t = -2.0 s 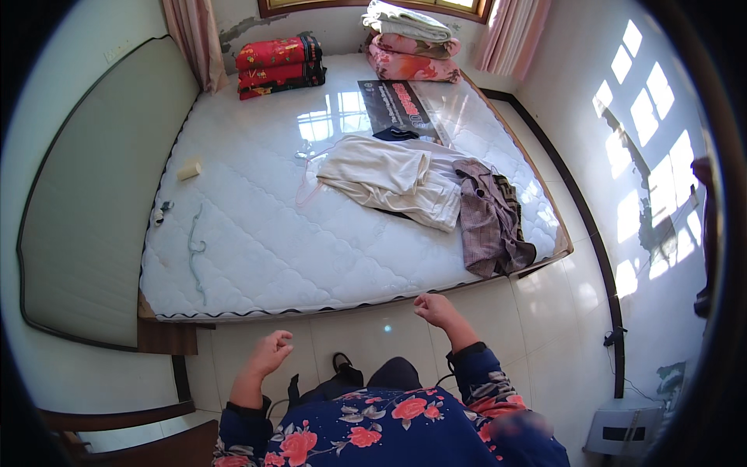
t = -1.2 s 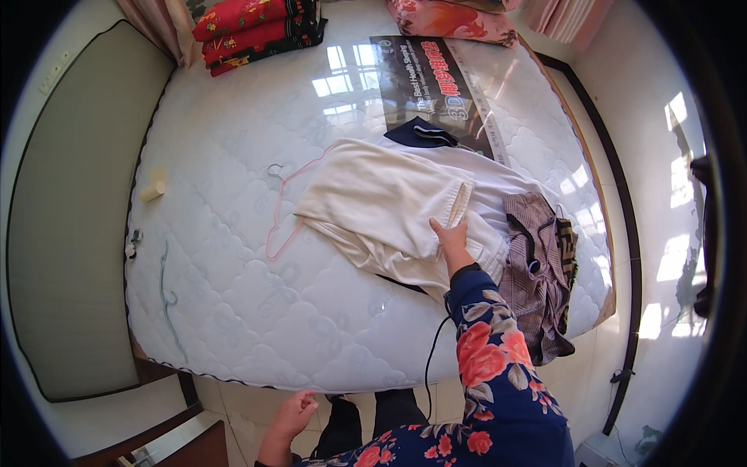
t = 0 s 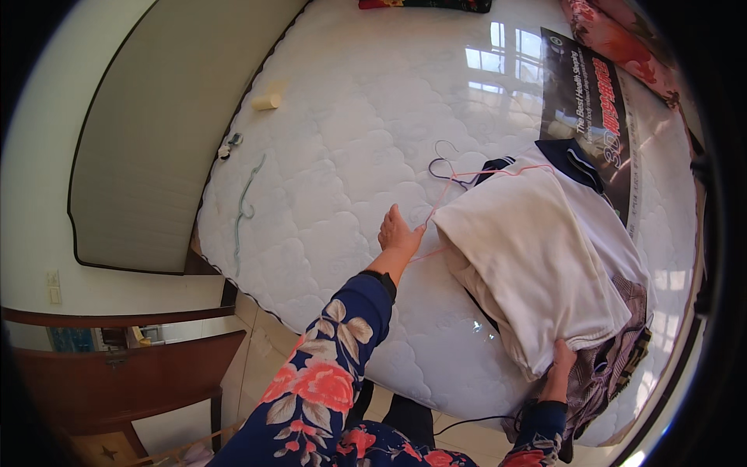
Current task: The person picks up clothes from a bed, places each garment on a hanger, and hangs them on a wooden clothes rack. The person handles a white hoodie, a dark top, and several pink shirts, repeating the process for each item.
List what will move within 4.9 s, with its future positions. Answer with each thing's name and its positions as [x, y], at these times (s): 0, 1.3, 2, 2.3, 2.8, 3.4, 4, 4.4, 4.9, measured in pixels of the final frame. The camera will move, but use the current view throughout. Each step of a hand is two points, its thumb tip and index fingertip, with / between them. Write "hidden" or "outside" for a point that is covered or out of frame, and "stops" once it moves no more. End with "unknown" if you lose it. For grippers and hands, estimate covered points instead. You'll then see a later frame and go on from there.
cream white trousers: [531, 263] [506, 392] [329, 430] [267, 429] [248, 432] [280, 384] [274, 393] [266, 425] [262, 429]
pink wire hanger: [453, 181] [411, 221] [295, 96] [254, 43] [341, 65] [289, 158] [332, 133] [372, 73] [256, 104]
left hand: [421, 227]/[394, 207] [336, 385]/[331, 382] [131, 336]/[141, 343] [76, 320]/[82, 321] [89, 359]/[91, 359] [175, 310]/[193, 322] [200, 292]/[210, 295] [114, 385]/[137, 375] [120, 333]/[137, 331]
right hand: [558, 339]/[562, 336] [504, 406]/[537, 406] outside unknown

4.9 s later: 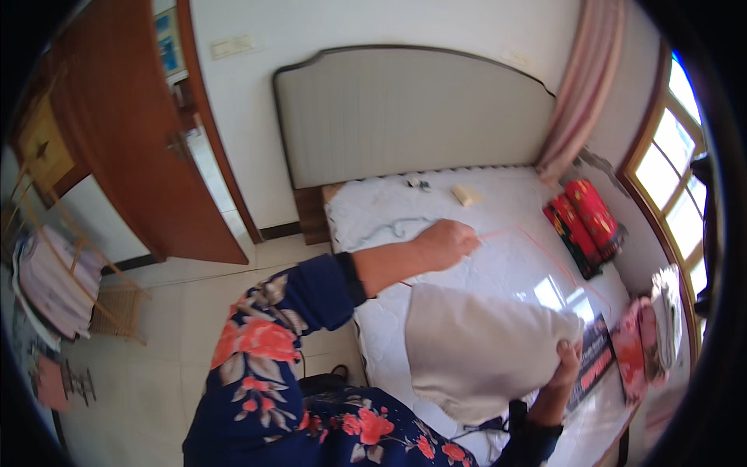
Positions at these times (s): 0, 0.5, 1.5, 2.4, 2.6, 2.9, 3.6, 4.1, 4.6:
cream white trousers: [484, 350] [469, 324] [367, 304] [408, 372] [368, 381] [290, 379] [146, 363] [105, 364] [81, 323]
pink wire hanger: [519, 231] [491, 231] [385, 153] [460, 244] [414, 249] [322, 261] [124, 297] [86, 326] [57, 274]
left hand: [478, 246]/[468, 252] [450, 245]/[444, 247] [338, 191]/[341, 195] [360, 262]/[358, 259] [324, 274]/[324, 267] [240, 294]/[240, 288] [139, 369]/[133, 357] [94, 376]/[87, 375] [66, 340]/[63, 340]
right hand: [562, 344]/[560, 316] [552, 294]/[546, 282] [483, 279]/[482, 255] [524, 316]/[542, 303] [504, 321]/[504, 323] [427, 305]/[432, 309] [166, 305]/[174, 310] [106, 307]/[113, 308] [86, 257]/[91, 259]

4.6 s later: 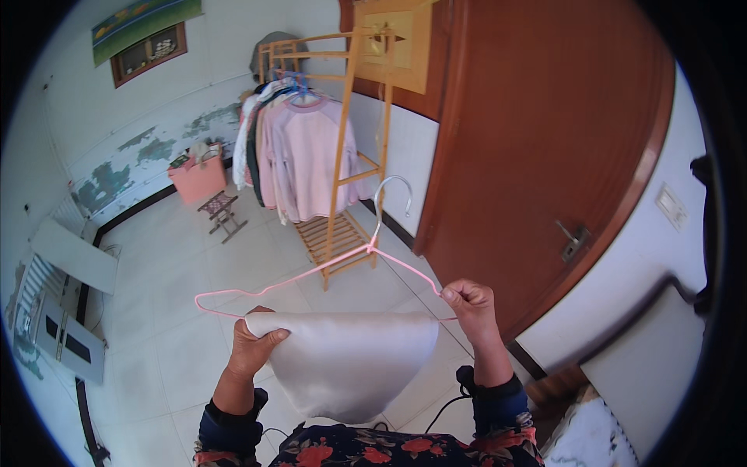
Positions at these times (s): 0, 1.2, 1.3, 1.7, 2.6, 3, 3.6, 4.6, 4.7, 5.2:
cream white trousers: [348, 360] [267, 211] [270, 201] [285, 161] [311, 147] [304, 150] [315, 145] [316, 154] stops
pink wire hanger: [368, 249] [281, 139] [288, 132] [306, 105] [333, 107] [314, 120] [318, 103] [318, 103] [318, 103] hidden
left hand: [289, 335]/[282, 322] [239, 178]/[240, 173] [248, 164]/[249, 159] [269, 134]/[270, 130] [302, 126]/[303, 124] [302, 133]/[303, 127] [299, 152]/[301, 150] [298, 174]/[297, 177] [302, 177]/[301, 180] [305, 222]/[301, 227]
right hand: [442, 293]/[443, 299] [307, 154]/[311, 150] [315, 149]/[320, 143] [312, 131]/[317, 125] [322, 118]/[334, 110] [305, 102]/[315, 97] [304, 128]/[309, 121] [305, 275]/[314, 275] [287, 285]/[296, 288] [253, 340]/[261, 349]

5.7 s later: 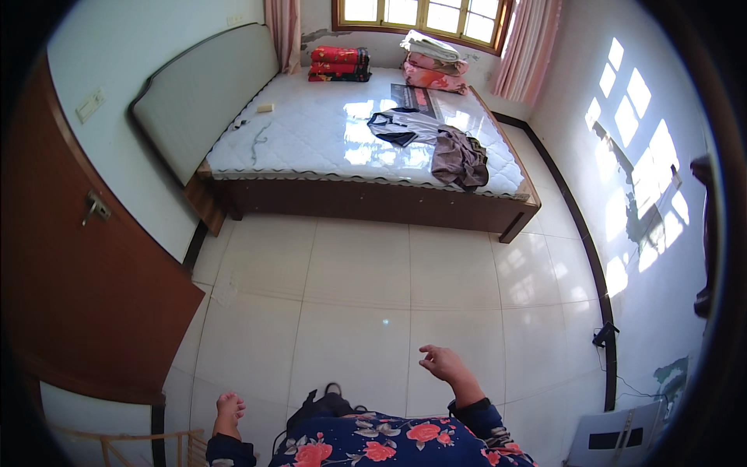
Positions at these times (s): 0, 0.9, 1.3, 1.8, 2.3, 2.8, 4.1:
white and navy polo shirt on purple hanger: [405, 126] [405, 126] [405, 126] [405, 126] [404, 129] [383, 135] [347, 58]
left hand: [235, 396]/[234, 394] [378, 218]/[376, 219] [340, 195]/[337, 197] [374, 161]/[371, 164] [356, 183]/[353, 186] [359, 169]/[346, 180] [322, 82]/[311, 81]
right hand: [422, 363]/[423, 352] [497, 265]/[501, 263] [460, 187]/[461, 184] [409, 153]/[409, 147] [392, 154]/[391, 148] [385, 164]/[381, 164] [395, 146]/[391, 144]

